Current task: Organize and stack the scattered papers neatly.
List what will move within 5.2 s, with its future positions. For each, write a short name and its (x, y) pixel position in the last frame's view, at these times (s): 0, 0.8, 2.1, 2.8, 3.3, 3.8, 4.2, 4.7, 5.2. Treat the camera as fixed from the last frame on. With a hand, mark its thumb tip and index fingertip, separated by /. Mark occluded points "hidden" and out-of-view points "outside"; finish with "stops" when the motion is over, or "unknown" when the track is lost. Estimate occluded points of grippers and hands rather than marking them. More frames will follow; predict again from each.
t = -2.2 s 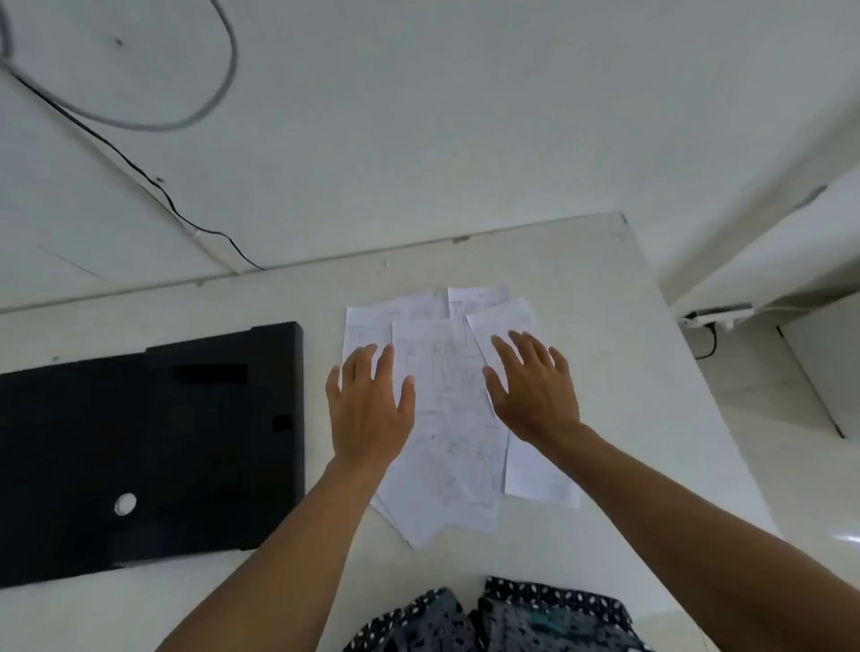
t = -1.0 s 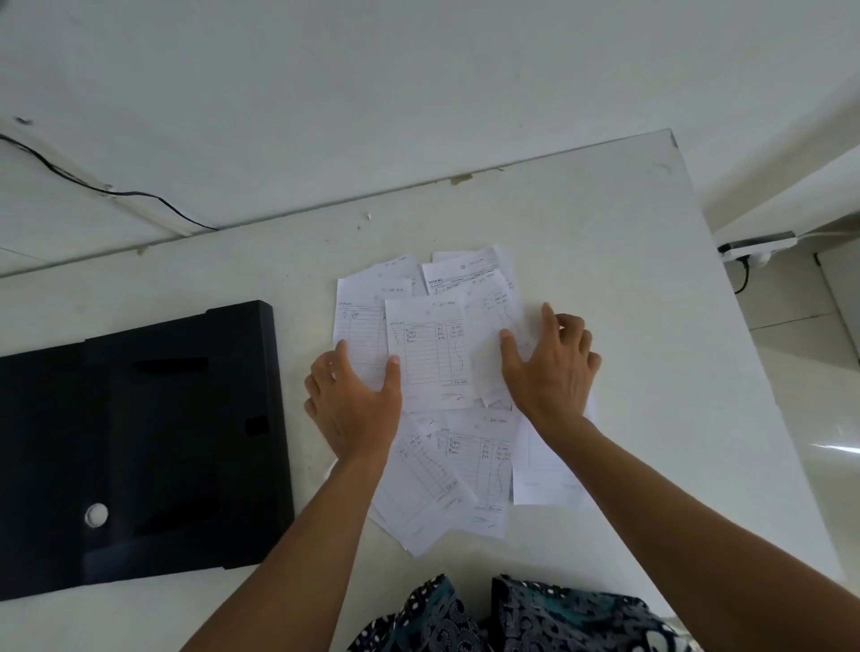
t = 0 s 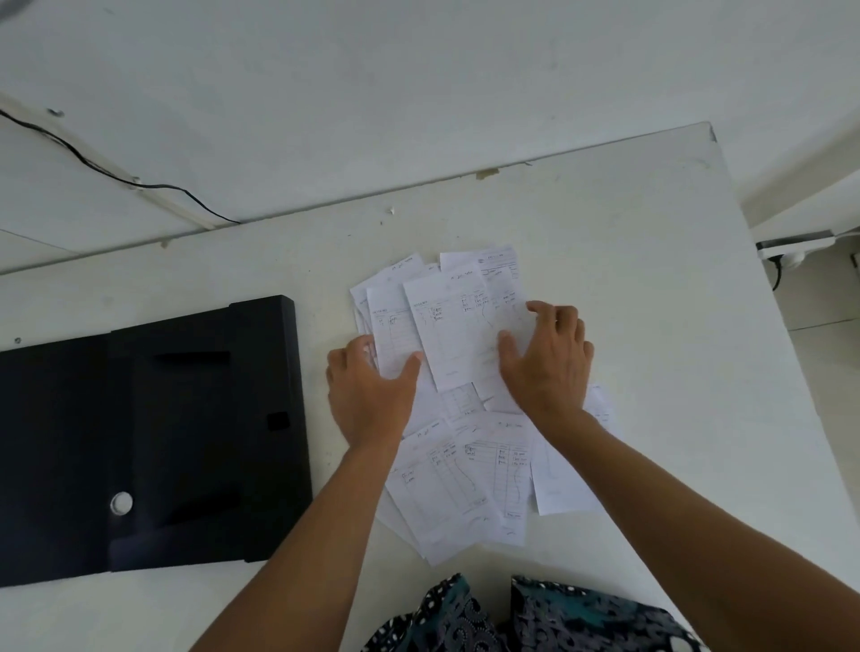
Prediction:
stack of white paper receipts: (454, 383) (456, 387) (437, 388) (451, 388) (463, 412) (472, 449) (477, 453) (480, 450) (481, 442)
left hand: (418, 351)/(371, 340) (416, 337)/(373, 328) (378, 345)/(348, 333) (397, 320)/(389, 318) (407, 360)/(376, 334) (429, 474)/(390, 439) (449, 514)/(412, 487) (454, 518)/(412, 497) (438, 515)/(402, 495)
right hand: (502, 333)/(535, 308) (496, 320)/(538, 299) (446, 328)/(483, 304) (477, 314)/(491, 286) (507, 336)/(531, 302) (525, 477)/(551, 440) (516, 512)/(554, 475) (518, 525)/(545, 491) (520, 517)/(571, 485)

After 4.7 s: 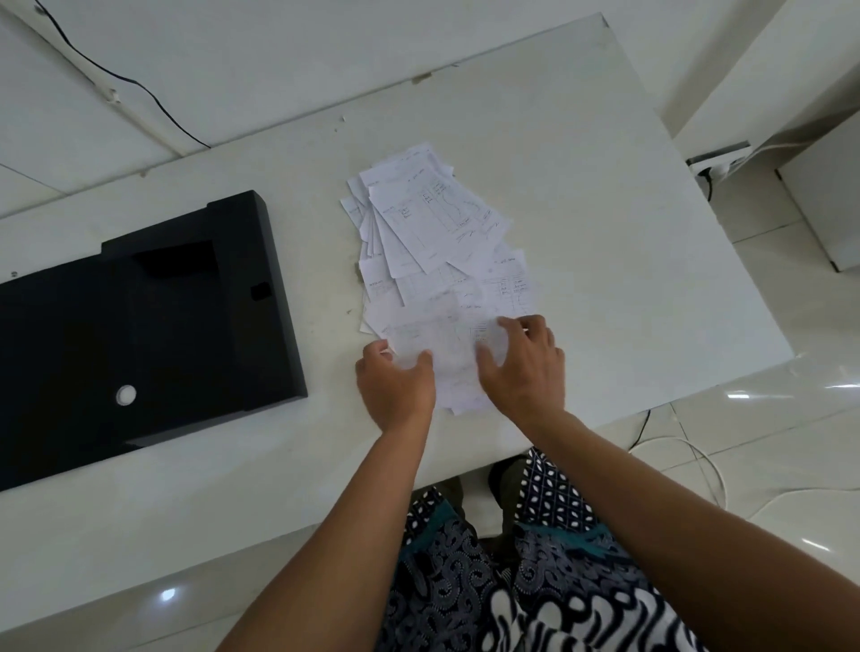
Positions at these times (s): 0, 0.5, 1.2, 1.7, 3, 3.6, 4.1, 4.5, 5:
stack of white paper receipts: (441, 285) (442, 281) (432, 275) (435, 273) (429, 280) (428, 283) (437, 289) (446, 288) (484, 253)
left hand: (426, 348)/(389, 343) (413, 350)/(380, 345) (413, 301)/(388, 306) (401, 291)/(378, 288) (386, 234)/(383, 240) (396, 318)/(389, 314) (406, 302)/(395, 318) (421, 275)/(406, 254) (426, 281)/(415, 258)
right hand: (481, 342)/(503, 319) (483, 337)/(524, 312) (466, 284)/(497, 251) (496, 255)/(523, 262) (438, 218)/(471, 193) (463, 322)/(486, 301) (469, 319)/(468, 318) (486, 319)/(480, 316) (583, 271)/(590, 288)

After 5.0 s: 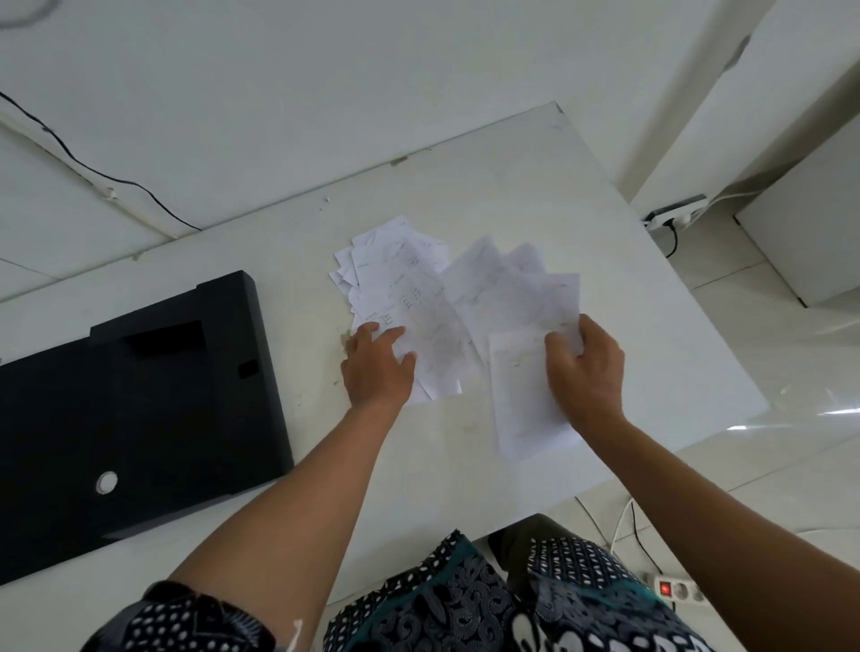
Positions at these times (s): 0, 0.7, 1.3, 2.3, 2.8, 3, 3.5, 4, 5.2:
stack of white paper receipts: (464, 323) (411, 310) (404, 304) (413, 303) (413, 303) (413, 300) (410, 301) (412, 298) (419, 304)
left hand: (410, 349)/(399, 327) (370, 300)/(356, 315) (379, 328)/(379, 335) (372, 277)/(358, 277) (368, 257)/(348, 246) (357, 262)/(346, 253) (338, 271)/(348, 274) (362, 267)/(364, 277) (397, 236)/(391, 227)
right hand: (557, 340)/(565, 356) (446, 291)/(460, 288) (437, 316)/(455, 300) (441, 249)/(460, 242) (426, 230)/(421, 227) (435, 216)/(420, 212) (417, 267)/(444, 255) (416, 259)/(441, 238) (421, 275)/(450, 250)

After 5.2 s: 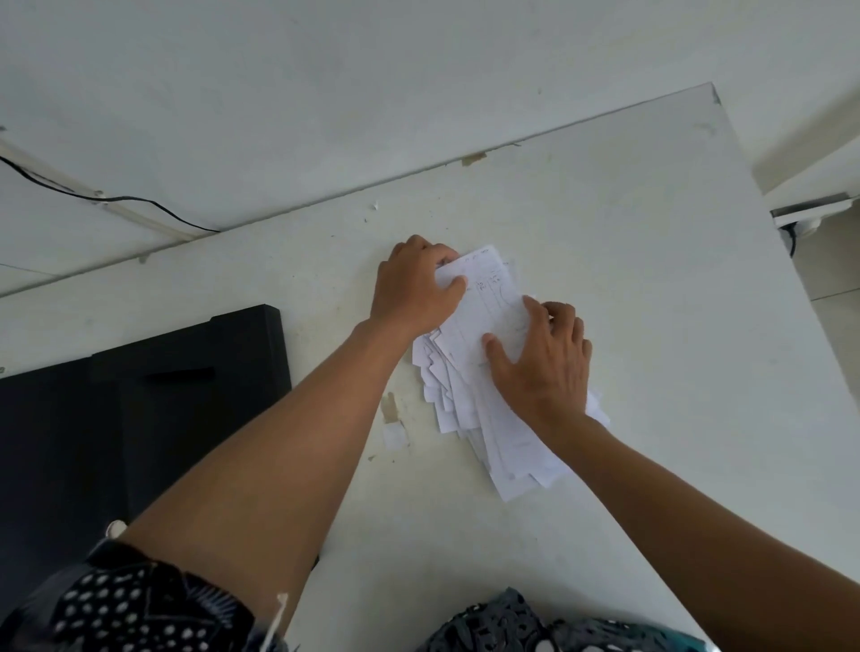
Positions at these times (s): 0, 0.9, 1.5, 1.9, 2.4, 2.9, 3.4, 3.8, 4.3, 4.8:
stack of white paper receipts: (481, 370) (480, 389) (513, 390) (518, 389) (516, 383) (508, 388) (497, 396) (488, 394) (488, 381) (486, 363)
left hand: (463, 276)/(454, 258) (423, 380)/(419, 380) (456, 352)/(411, 323) (477, 329)/(429, 309) (478, 341)/(442, 313) (458, 341)/(419, 314) (445, 383)/(410, 372) (453, 402)/(448, 396) (467, 393)/(438, 373) (453, 379)/(443, 357)
right hand: (488, 336)/(529, 301) (512, 340)/(528, 315) (610, 429)/(646, 409) (578, 449)/(622, 436) (556, 437)/(597, 424) (572, 388)/(623, 365) (555, 395)/(585, 377) (525, 403)/(567, 371) (512, 407)/(516, 384) (517, 383)/(525, 373)

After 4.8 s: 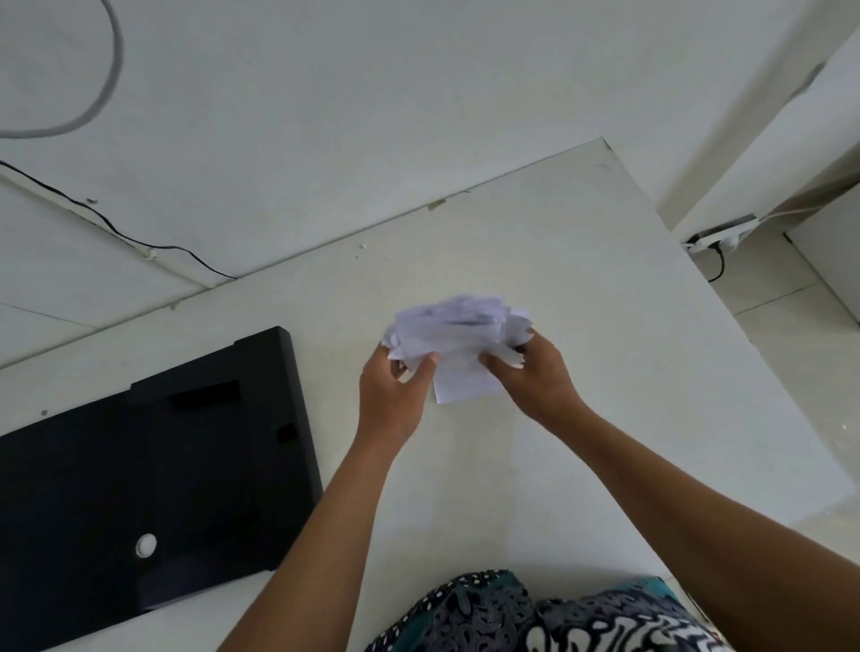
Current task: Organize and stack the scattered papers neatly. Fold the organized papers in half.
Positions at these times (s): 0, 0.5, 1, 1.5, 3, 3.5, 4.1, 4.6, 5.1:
stack of white paper receipts: (458, 339) (453, 364) (451, 380) (458, 341) (451, 327) (446, 330) (448, 327) (454, 338) (459, 341)
left hand: (433, 351)/(425, 337) (433, 358)/(430, 356) (449, 389)/(428, 379) (442, 350)/(436, 336) (406, 306)/(408, 313) (395, 302)/(405, 319) (429, 341)/(404, 316) (438, 341)/(422, 329) (407, 298)/(417, 318)
right hand: (485, 354)/(491, 346) (484, 372)/(493, 369) (473, 386)/(490, 366) (482, 356)/(480, 344) (482, 302)/(480, 318) (483, 286)/(485, 321) (470, 336)/(484, 313) (470, 339)/(491, 319) (494, 289)/(492, 297)

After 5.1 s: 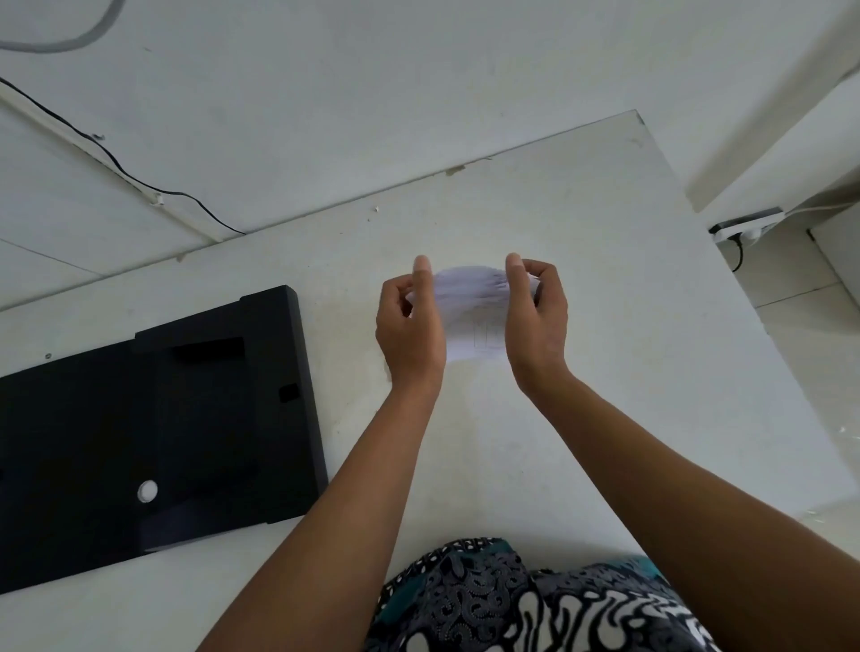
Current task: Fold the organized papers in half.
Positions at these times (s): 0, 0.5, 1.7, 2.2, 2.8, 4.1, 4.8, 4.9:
stack of white paper receipts: (472, 311) (469, 311) (468, 314) (476, 313) (460, 322) (463, 338) (451, 356) (449, 359)
single white paper receipt: hidden hidden hidden hidden hidden (469, 282) (469, 249) (471, 262)
left hand: (422, 262)/(430, 284) (421, 268)/(421, 281) (455, 296)/(442, 286) (444, 318)/(424, 291) (427, 303)/(418, 303) (437, 317)/(429, 313) (421, 334)/(421, 323) (417, 337)/(414, 325)
right hand: (513, 258)/(509, 268) (503, 270)/(504, 294) (493, 317)/(504, 285) (502, 324)/(502, 317) (491, 299)/(496, 283) (479, 275)/(473, 261) (506, 223)/(498, 223) (507, 224)/(497, 222)

